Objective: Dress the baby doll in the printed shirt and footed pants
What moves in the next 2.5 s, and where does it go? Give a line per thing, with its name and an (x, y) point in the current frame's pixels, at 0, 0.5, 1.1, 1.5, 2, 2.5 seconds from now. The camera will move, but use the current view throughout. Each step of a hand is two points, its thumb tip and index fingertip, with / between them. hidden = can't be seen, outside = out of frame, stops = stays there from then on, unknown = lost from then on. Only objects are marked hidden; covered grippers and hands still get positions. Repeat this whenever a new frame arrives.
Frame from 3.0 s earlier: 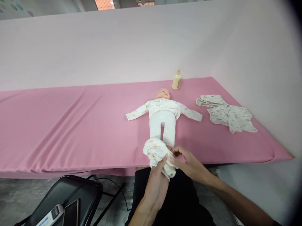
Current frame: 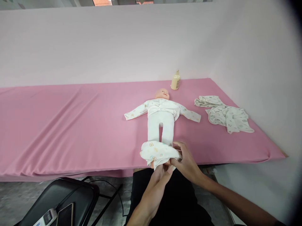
white printed baby pants: (159, 153) (160, 153) (163, 153) (164, 158) (166, 155) (168, 156)
left hand: (170, 168)/(171, 153) (163, 173)/(163, 164) (150, 156)/(148, 152) (147, 147)/(149, 145) (153, 154)/(150, 151) (153, 154)/(152, 155)
right hand: (173, 159)/(173, 145) (173, 153)/(176, 140) (174, 158)/(172, 138) (180, 151)/(174, 148) (176, 138)/(175, 139) (176, 141)/(176, 140)

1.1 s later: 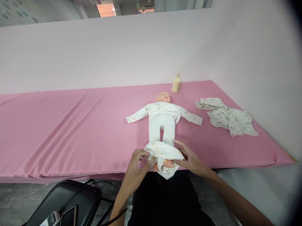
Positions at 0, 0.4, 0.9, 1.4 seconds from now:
white printed baby pants: (164, 156) (165, 161) (168, 158) (170, 159)
left hand: (151, 159)/(149, 155) (148, 150)/(150, 148) (154, 157)/(151, 154) (155, 157)/(153, 158)
right hand: (176, 161)/(174, 141) (182, 155)/(176, 151) (177, 141)/(176, 142) (178, 145)/(178, 143)

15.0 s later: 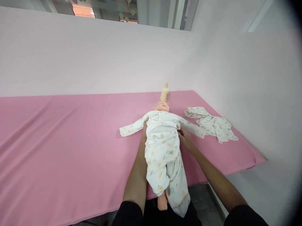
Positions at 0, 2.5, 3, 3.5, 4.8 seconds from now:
white printed baby pants: (165, 162) (168, 157) (168, 159) (169, 157) (165, 158)
right hand: (176, 131)/(173, 130) (156, 120)/(156, 122) (151, 131)/(153, 128) (151, 123)/(151, 123) (177, 118)/(175, 118)

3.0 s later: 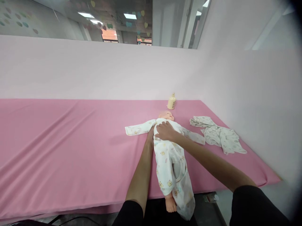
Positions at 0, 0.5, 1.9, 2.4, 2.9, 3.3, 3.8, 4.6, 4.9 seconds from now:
white printed baby pants: (171, 163) (172, 161) (168, 162) (167, 161) (167, 159) (166, 161) (170, 159) (168, 156) (168, 159)
right hand: (156, 135)/(158, 133) (157, 128)/(157, 128) (182, 124)/(180, 125) stops

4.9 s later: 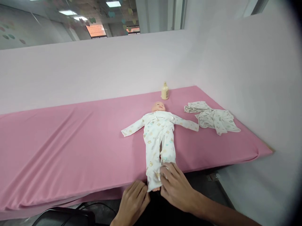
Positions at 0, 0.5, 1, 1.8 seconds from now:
white printed baby pants: (159, 146) (161, 155) stops
left hand: (147, 189)/(149, 192) (142, 144)/(142, 146) (150, 119)/(147, 121) (145, 130)/(142, 130)
right hand: (161, 183)/(160, 179) (176, 130)/(176, 129) (174, 116)/(173, 118) (180, 126)/(181, 128)

